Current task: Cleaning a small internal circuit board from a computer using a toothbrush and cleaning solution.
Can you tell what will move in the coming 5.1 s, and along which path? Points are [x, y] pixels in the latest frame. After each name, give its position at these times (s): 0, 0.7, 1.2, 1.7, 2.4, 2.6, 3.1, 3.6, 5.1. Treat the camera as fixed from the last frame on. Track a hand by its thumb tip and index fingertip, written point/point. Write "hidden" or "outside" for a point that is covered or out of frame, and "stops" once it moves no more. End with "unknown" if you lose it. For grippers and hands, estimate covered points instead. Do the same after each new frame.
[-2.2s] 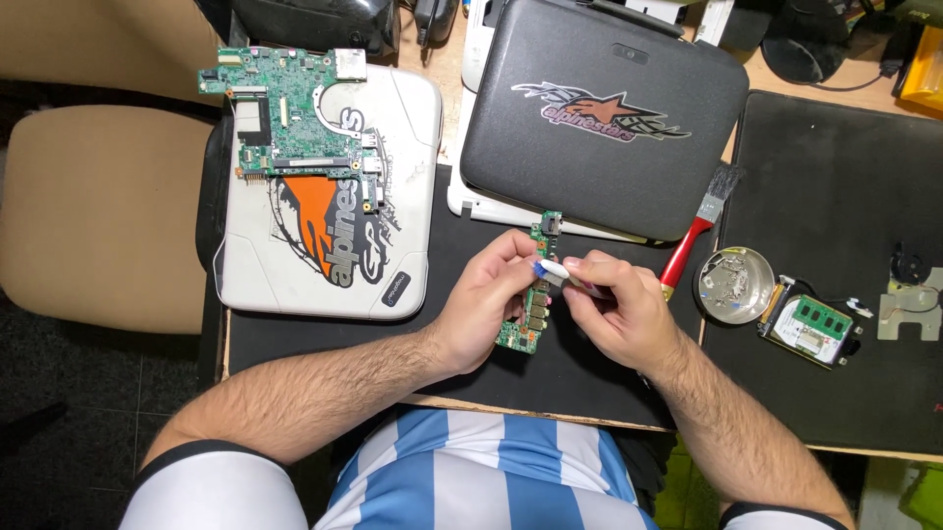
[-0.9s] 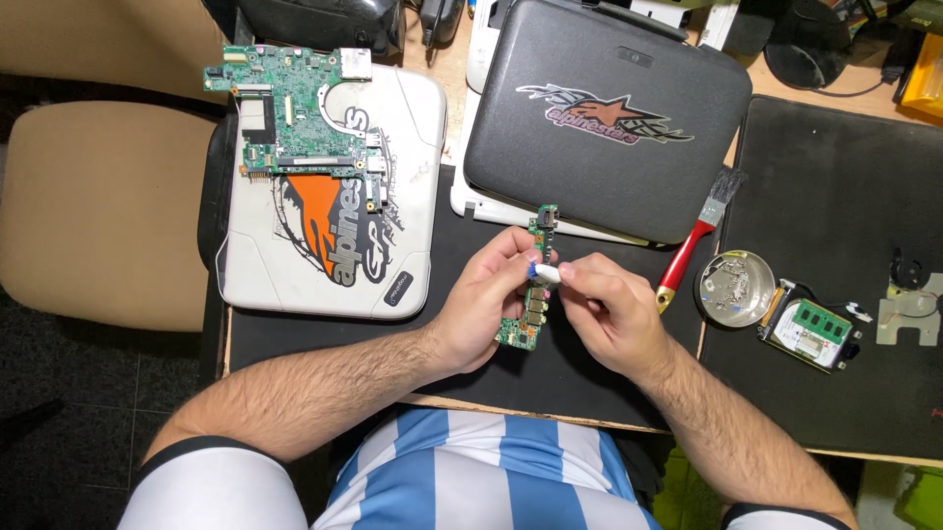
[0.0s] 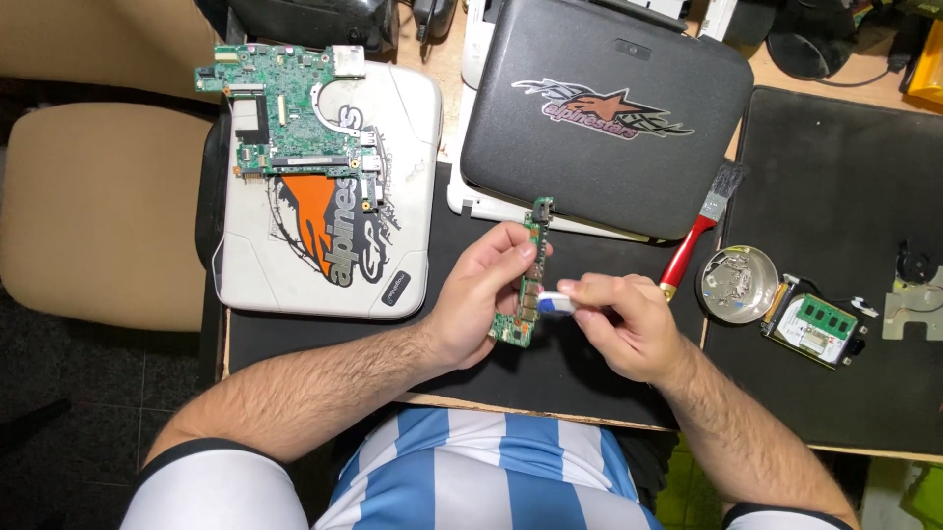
small narrow green circuit board: [529, 280] [535, 283] [542, 288] [547, 292] [546, 297] [551, 305] [548, 301] [552, 307] [534, 282]
white and pink toothbrush with blue bristles: [570, 305] [582, 270] [585, 256] [600, 253] [601, 257] [604, 254] [594, 245] [599, 251] [567, 282]
left hand: [530, 243]/[539, 251] [535, 253]/[541, 262] [541, 258]/[543, 268] [548, 266]/[551, 277] [545, 269]/[547, 279] [556, 275]/[558, 285] [552, 269]/[555, 283] [556, 276]/[557, 290] [531, 249]/[532, 260]
right hand: [578, 306]/[565, 292] [579, 276]/[581, 260] [584, 265]/[584, 248] [592, 259]/[599, 241] [594, 263]/[599, 248] [597, 261]/[604, 246] [594, 254]/[595, 239] [592, 259]/[598, 242] [568, 284]/[561, 273]

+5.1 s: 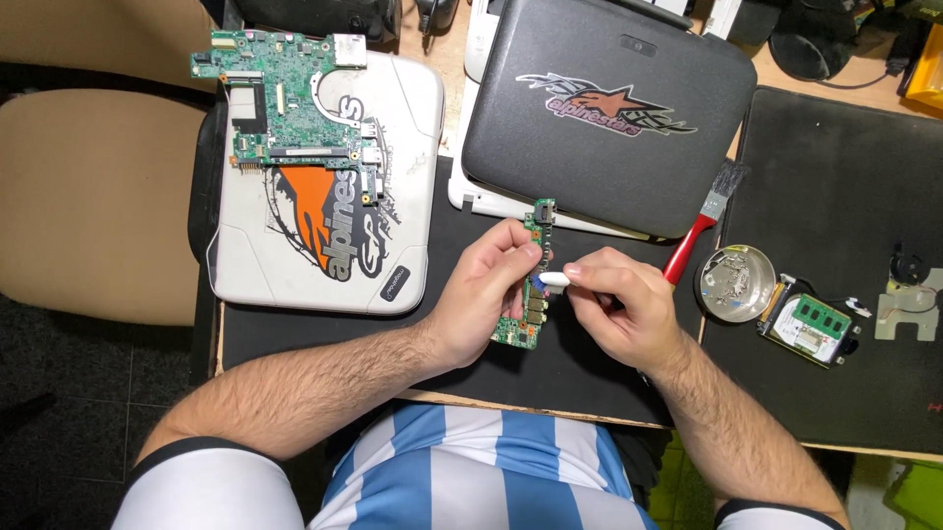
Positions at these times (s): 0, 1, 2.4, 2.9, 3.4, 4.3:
small narrow green circuit board: [535, 280] [537, 287] [554, 312] [547, 308] [563, 296] [558, 277]
white and pink toothbrush with blue bristles: [569, 280] [569, 288] [603, 268] [597, 270] [583, 268] [593, 255]
left hand: [532, 246]/[533, 257] [538, 254]/[541, 268] [560, 282]/[564, 296] [552, 280]/[557, 291] [558, 281]/[542, 281] [547, 256]/[540, 264]
right hand: [569, 282]/[562, 271] [564, 283]/[558, 277] [602, 273]/[605, 264] [595, 277]/[599, 268] [583, 276]/[586, 260] [594, 266]/[600, 250]

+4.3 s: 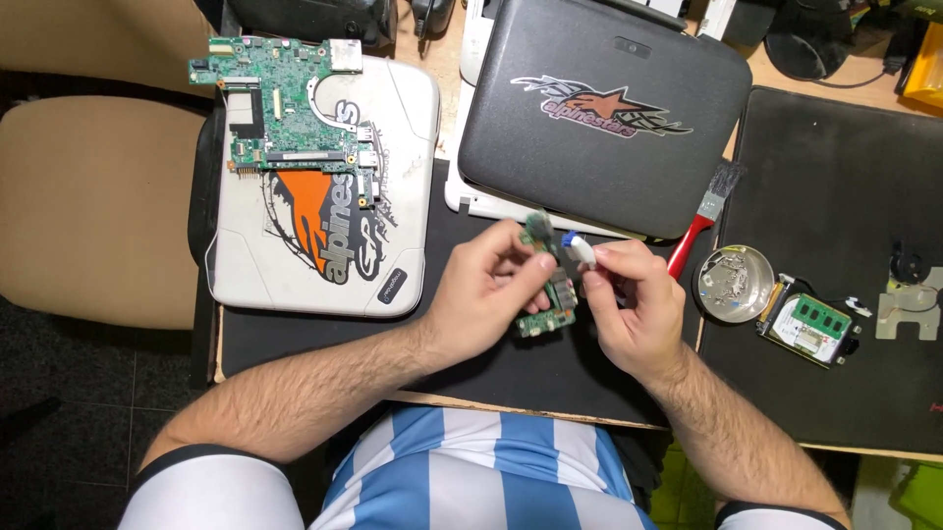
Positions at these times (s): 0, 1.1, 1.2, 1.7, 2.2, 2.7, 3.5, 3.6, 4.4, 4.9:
small narrow green circuit board: [556, 280] [523, 240] [518, 231] [542, 266] [528, 264] [525, 269] [517, 276] [517, 277] [511, 281] [492, 250]
white and pink toothbrush with blue bristles: [591, 258] [570, 263] [577, 258] [600, 262] [608, 271] [609, 273] [601, 274] [598, 274] [596, 279] [576, 264]
left hand: [544, 259]/[538, 266] [509, 221]/[514, 216] [501, 212]/[510, 205] [534, 254]/[534, 242] [558, 279]/[547, 256] [571, 289]/[573, 259] [573, 291]/[579, 264] [571, 295]/[578, 268] [566, 284]/[571, 267] [544, 250]/[546, 218]
right hand: [592, 268]/[597, 253] [575, 268]/[571, 263] [582, 266]/[581, 257] [591, 271]/[600, 255] [590, 279]/[608, 265] [583, 273]/[601, 267] [586, 282]/[592, 270] [585, 282]/[590, 268] [581, 280]/[588, 254] [579, 280]/[588, 264]

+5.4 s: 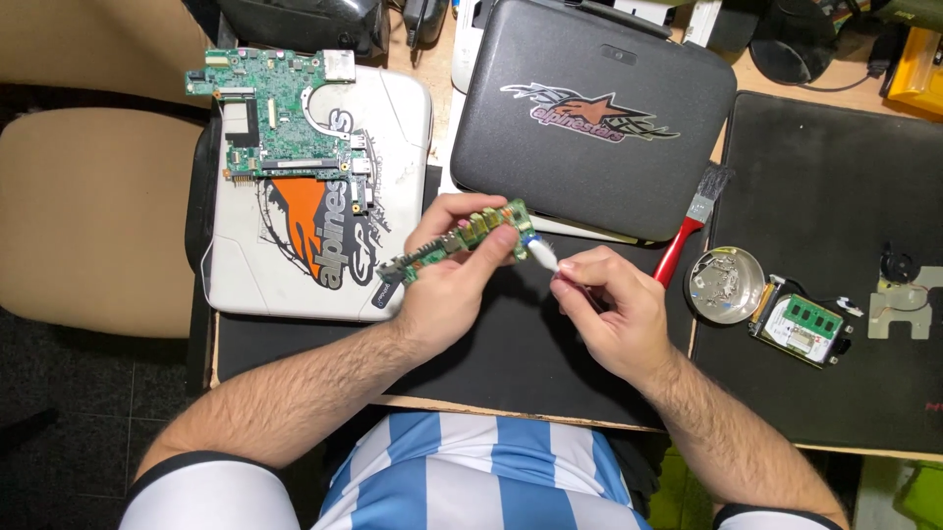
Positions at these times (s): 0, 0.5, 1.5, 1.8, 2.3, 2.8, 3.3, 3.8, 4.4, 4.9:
small narrow green circuit board: [461, 243] [483, 263] [475, 231] [477, 228] [483, 228] [490, 240] [486, 242] stops
white and pink toothbrush with blue bristles: [554, 265] [557, 268] [591, 254] [587, 256] [590, 253] [590, 253] [587, 254] [586, 257] stops
left hand: [507, 228]/[501, 201] [529, 250]/[518, 227] [518, 234]/[524, 208] [524, 238]/[528, 212] [527, 234]/[534, 200] [530, 243]/[541, 209] [529, 246]/[541, 214] [529, 250]/[541, 218] stops
right hand: [559, 278]/[562, 269] [558, 281]/[562, 272] [592, 249]/[587, 256] [586, 253]/[580, 258] [588, 248]/[586, 252] [589, 250]/[587, 252] [584, 251]/[582, 253] stops

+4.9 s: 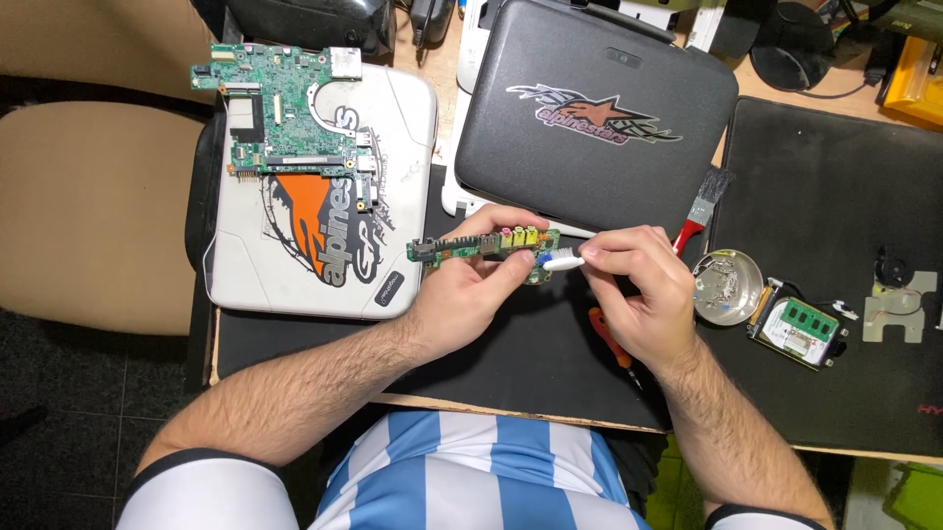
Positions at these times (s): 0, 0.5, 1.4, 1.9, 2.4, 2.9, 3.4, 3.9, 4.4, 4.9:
small narrow green circuit board: [488, 244] [492, 248] [486, 247] [477, 245] [474, 247] [493, 264] [476, 255] [482, 256] [490, 262] [495, 263]
white and pink toothbrush with blue bristles: [584, 259] [580, 264] [584, 257] [593, 249] [573, 258] [577, 260] [571, 267] stops
left hand: [530, 252]/[542, 225] [532, 254]/[545, 228] [532, 249]/[542, 221] [520, 240]/[525, 213] [512, 238]/[515, 210] [533, 253]/[540, 225] [515, 244]/[517, 217] [519, 240]/[524, 216] [530, 248]/[536, 221] [531, 250]/[540, 223]
right hand: [585, 256]/[582, 255] [580, 260]/[577, 258] [583, 255]/[581, 253] [592, 255]/[593, 241] [573, 271]/[578, 256] [578, 267]/[585, 255] [569, 274]/[575, 262] stops

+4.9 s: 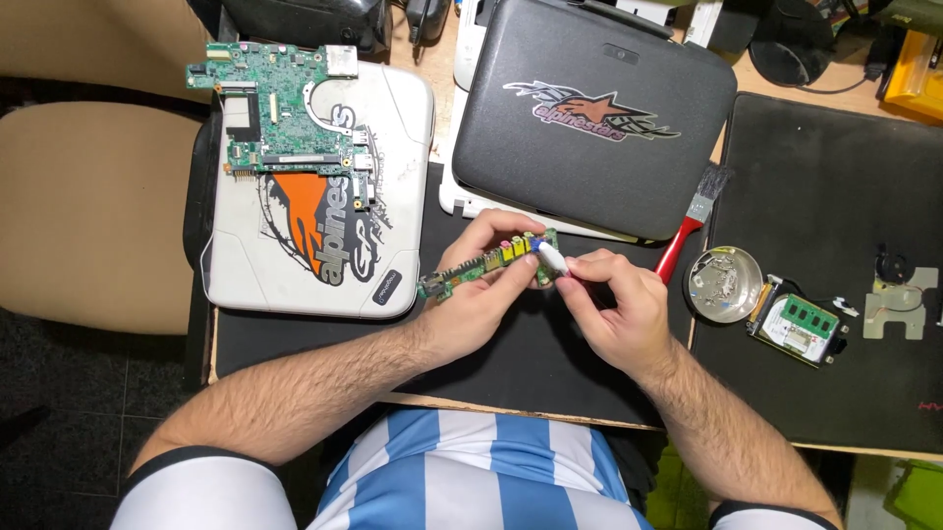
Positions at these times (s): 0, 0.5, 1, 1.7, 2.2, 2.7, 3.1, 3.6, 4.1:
left hand: [529, 248]/[538, 221] [520, 241]/[526, 214] [524, 244]/[533, 220] [539, 265]/[551, 244] [531, 261]/[546, 237] [528, 253]/[536, 226] [514, 239]/[519, 216] [525, 245]/[530, 219] [536, 263]/[545, 236]

